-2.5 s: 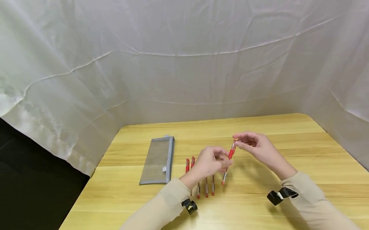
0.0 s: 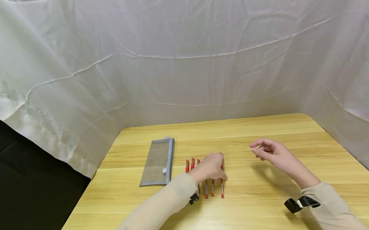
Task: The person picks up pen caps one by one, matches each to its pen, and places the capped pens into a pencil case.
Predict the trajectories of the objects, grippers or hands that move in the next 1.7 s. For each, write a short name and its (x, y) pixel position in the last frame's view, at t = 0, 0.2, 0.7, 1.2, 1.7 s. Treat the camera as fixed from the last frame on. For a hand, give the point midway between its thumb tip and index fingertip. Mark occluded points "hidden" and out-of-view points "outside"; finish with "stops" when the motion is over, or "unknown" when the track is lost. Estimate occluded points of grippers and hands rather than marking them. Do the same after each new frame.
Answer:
left hand: (227, 171) (227, 174) (226, 170) (225, 171) (217, 162)

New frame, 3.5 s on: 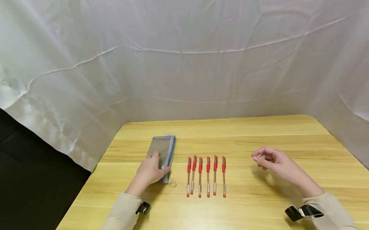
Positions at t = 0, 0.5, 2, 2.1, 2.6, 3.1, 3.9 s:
left hand: (166, 160) (164, 162) (159, 166) (159, 165) (163, 157) stops
right hand: (255, 156) (256, 157) (256, 157) (256, 157) (257, 157) (256, 158) (239, 161)

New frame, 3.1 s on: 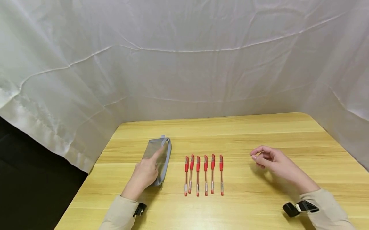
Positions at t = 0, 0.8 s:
right hand: (253, 156) (236, 159)

